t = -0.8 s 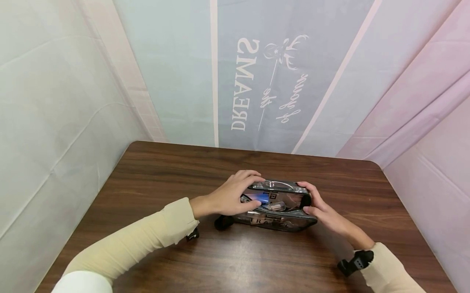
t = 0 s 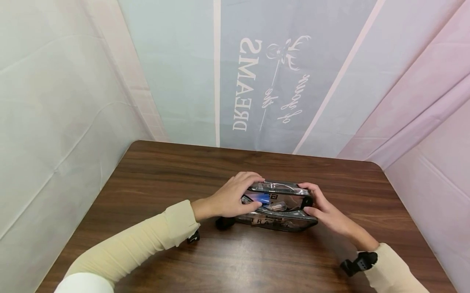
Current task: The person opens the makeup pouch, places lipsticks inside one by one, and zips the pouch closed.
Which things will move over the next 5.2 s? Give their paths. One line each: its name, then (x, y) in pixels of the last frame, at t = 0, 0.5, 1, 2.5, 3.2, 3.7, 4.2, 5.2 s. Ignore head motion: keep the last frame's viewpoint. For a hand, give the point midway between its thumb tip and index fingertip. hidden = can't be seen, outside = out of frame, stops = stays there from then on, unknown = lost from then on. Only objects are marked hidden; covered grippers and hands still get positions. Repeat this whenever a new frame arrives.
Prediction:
right hand: (307, 198) (309, 194) (318, 201) (317, 219) (325, 215) (327, 213) (326, 211) (324, 204)

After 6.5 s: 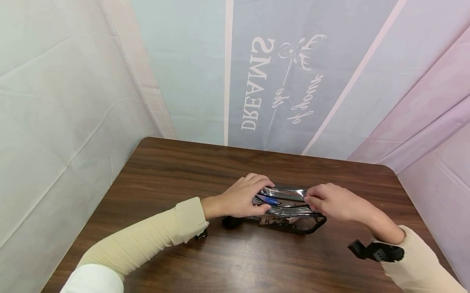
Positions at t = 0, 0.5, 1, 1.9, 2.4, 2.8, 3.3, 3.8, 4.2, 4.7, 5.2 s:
left hand: (276, 198) (276, 198) (277, 199) (277, 199) (277, 199) (277, 199) (277, 198) (278, 198) (282, 199) (291, 202) (289, 204)
right hand: (314, 204) (306, 204) (295, 201) (292, 202) (302, 199) (308, 197) stops

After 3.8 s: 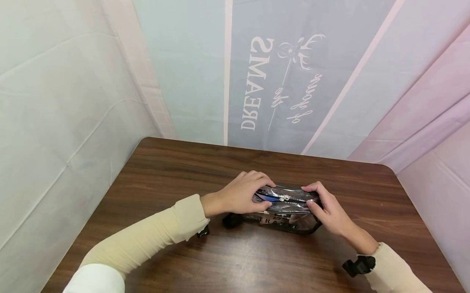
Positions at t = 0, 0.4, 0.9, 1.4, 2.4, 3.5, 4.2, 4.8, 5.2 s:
left hand: (278, 198) (281, 198) (290, 201) (288, 203) (290, 204) (288, 198) (285, 192) (278, 187) (271, 187)

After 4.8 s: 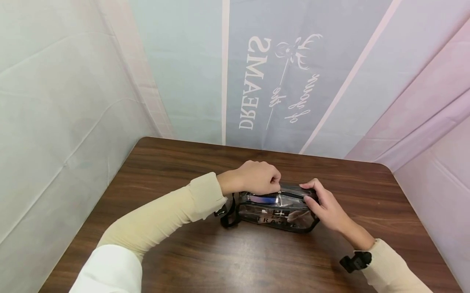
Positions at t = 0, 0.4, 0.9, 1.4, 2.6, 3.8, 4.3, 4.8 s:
left hand: (276, 187) (269, 186) (259, 184) (245, 183) (234, 192) (235, 202) stops

